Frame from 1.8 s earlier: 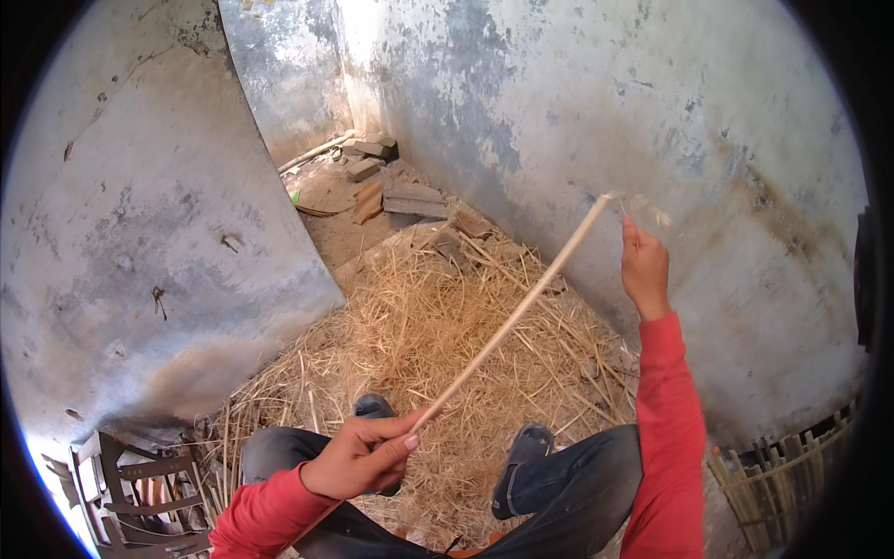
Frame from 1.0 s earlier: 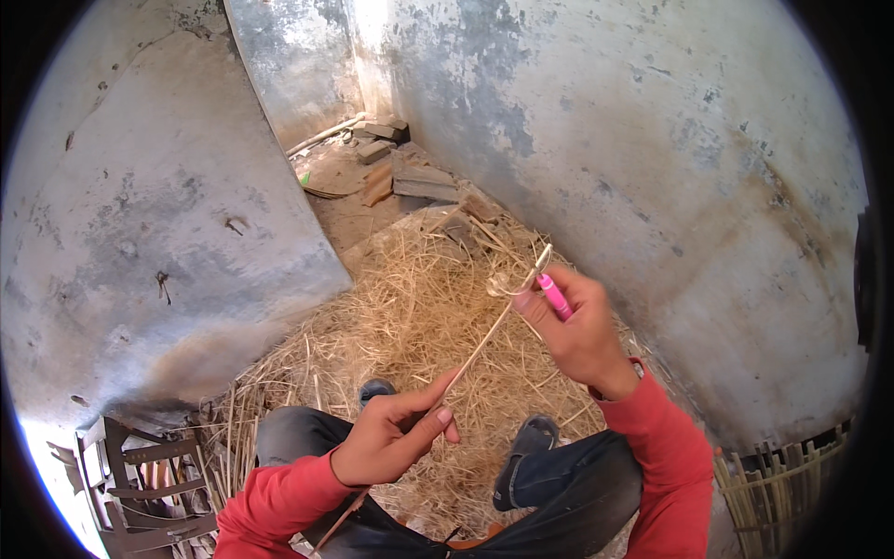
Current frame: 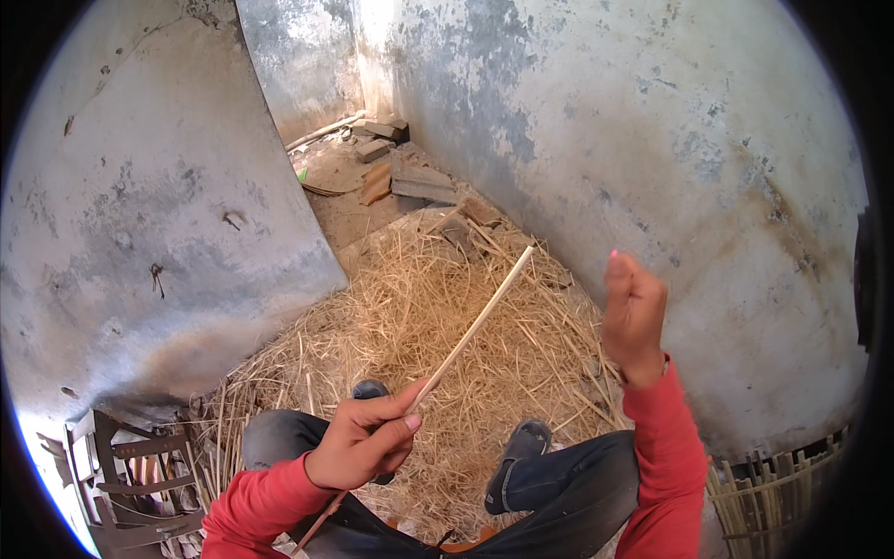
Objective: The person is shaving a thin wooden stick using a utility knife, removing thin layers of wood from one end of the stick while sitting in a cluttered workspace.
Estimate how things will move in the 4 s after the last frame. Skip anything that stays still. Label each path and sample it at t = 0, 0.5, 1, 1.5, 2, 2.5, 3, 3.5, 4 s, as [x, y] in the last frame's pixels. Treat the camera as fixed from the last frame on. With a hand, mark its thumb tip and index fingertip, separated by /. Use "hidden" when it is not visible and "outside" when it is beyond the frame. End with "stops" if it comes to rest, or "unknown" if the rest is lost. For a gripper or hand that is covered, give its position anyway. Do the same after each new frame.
thin pale wooden stick: [426, 391] [428, 406] [429, 393] [427, 394] [434, 403] [443, 405] [429, 388] [430, 411] [427, 389]
knife with pink handle: [613, 257] [611, 264] [560, 291] [478, 362] [590, 268] [539, 308] [438, 405] [463, 385] [489, 362]
left hand: [417, 427]/[434, 386] [415, 439]/[437, 400] [419, 416]/[443, 383] [420, 419]/[447, 393] [417, 429]/[449, 406] [427, 418]/[459, 403] [415, 408]/[441, 373] [411, 423]/[448, 396] [401, 404]/[442, 407]
right hand: [602, 264]/[604, 286] [594, 247]/[600, 271] [563, 304]/[574, 329] [486, 366]/[514, 362] [553, 294]/[577, 320] [527, 337]/[541, 347] [441, 429]/[468, 414] [588, 259]/[588, 289] [486, 376]/[511, 383]

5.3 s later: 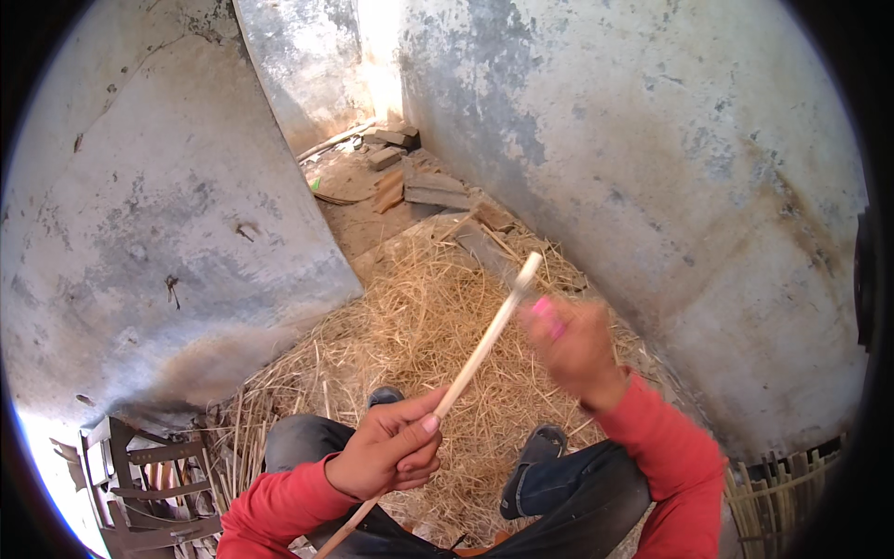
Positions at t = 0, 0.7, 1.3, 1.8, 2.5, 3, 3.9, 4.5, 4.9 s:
thin pale wooden stick: [443, 407] [461, 407] [458, 409] [453, 408] [460, 404] [526, 397] [513, 372] [512, 365] [509, 356]
knife with pink handle: [534, 300] [524, 322] [550, 296] [533, 310] [530, 313] [681, 240] [606, 293] [594, 291] [484, 382]
left hand: [434, 417]/[462, 389] [450, 416]/[482, 395] [447, 417]/[476, 392] [444, 418]/[478, 397] [445, 410]/[476, 390] [443, 483]/[475, 452] [435, 464]/[462, 432] [439, 455]/[468, 424] [444, 440]/[474, 407]
right hand: [527, 319]/[543, 337] [503, 352]/[516, 349] [553, 307]/[548, 334] [548, 312]/[547, 339] [535, 324]/[533, 360] [659, 242]/[652, 271] [627, 263]/[623, 322] [596, 286]/[592, 337] [523, 348]/[532, 383]

